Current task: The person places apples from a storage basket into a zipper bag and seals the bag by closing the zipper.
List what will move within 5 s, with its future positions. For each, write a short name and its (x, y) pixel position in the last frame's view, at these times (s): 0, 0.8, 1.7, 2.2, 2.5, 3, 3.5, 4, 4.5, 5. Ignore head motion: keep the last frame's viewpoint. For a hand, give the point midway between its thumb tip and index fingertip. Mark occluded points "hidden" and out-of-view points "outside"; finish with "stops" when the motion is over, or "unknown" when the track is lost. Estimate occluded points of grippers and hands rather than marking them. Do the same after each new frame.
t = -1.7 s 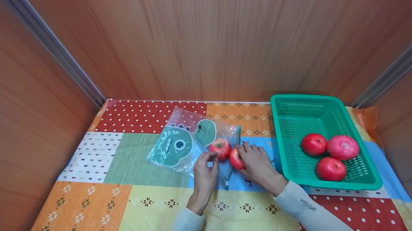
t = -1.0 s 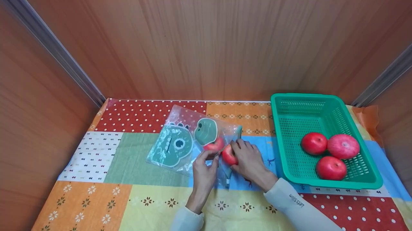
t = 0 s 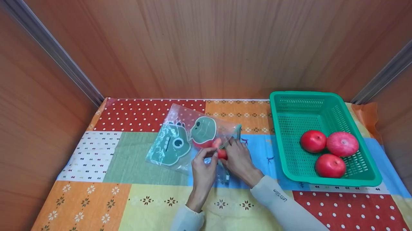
right hand: (217, 148) (227, 152) (260, 154) (290, 148) (309, 149) (325, 157) (329, 166) (326, 168) (325, 168) (330, 162)

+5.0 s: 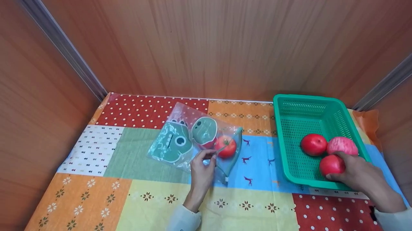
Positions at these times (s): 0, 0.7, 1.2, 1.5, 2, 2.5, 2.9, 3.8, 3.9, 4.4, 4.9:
red apple: (332, 167) (334, 161) (323, 155) (315, 151) (304, 149) (292, 148) (275, 150) (250, 157) (249, 157) (244, 157) (240, 155)
right hand: (331, 167) (331, 162) (320, 156) (312, 155) (300, 152) (286, 151) (271, 153) (245, 159) (244, 159) (239, 158) (234, 155)

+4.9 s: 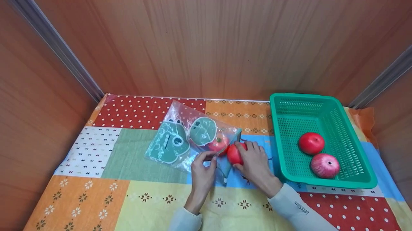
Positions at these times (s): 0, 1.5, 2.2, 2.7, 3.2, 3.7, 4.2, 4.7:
red apple with green stem: (201, 136) (188, 125) stops
red apple: (238, 155) (215, 149) stops
right hand: (232, 155) (215, 149) (235, 153) (261, 153) (289, 151) (316, 158) (323, 167) (322, 167)

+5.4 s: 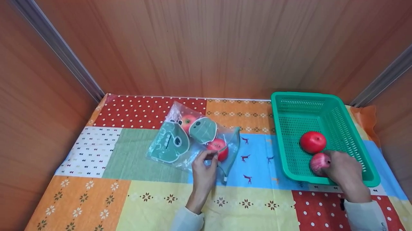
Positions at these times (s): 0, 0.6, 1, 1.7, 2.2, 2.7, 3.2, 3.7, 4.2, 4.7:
red apple: (218, 150) (218, 150) (218, 150) (218, 150) (218, 150) (218, 150) (218, 150) (218, 150) (218, 150) (208, 151)
pink streaked apple: (322, 164) (314, 164) (305, 163) (302, 163) (305, 157) (301, 146) (264, 150) (242, 156) (235, 154) (229, 153)
right hand: (320, 168) (313, 165) (304, 164) (300, 163) (303, 156) (299, 147) (261, 152) (237, 157) (231, 155) (225, 154)

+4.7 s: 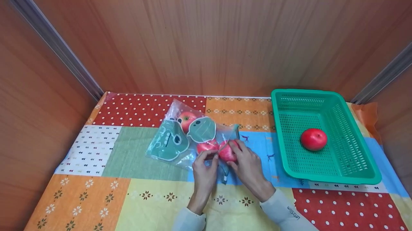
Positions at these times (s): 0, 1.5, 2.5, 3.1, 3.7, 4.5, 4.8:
red apple: (208, 149) (199, 148) stops
pink streaked apple: (229, 151) (222, 147) stops
right hand: (225, 152) (231, 151) (280, 152) (310, 150) (320, 143) (315, 140) (313, 138)

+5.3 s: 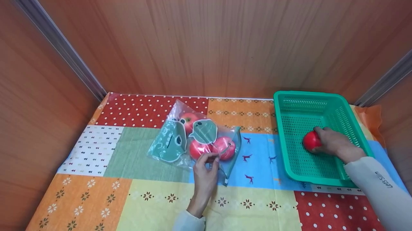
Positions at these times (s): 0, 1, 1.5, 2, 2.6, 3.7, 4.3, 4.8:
deep red apple: (315, 142) (315, 145) (315, 143) (316, 142) (316, 138) (285, 139) (261, 151) (250, 157)
right hand: (311, 141) (311, 144) (312, 144) (313, 145) (314, 145) (285, 148) (260, 158) (247, 162)

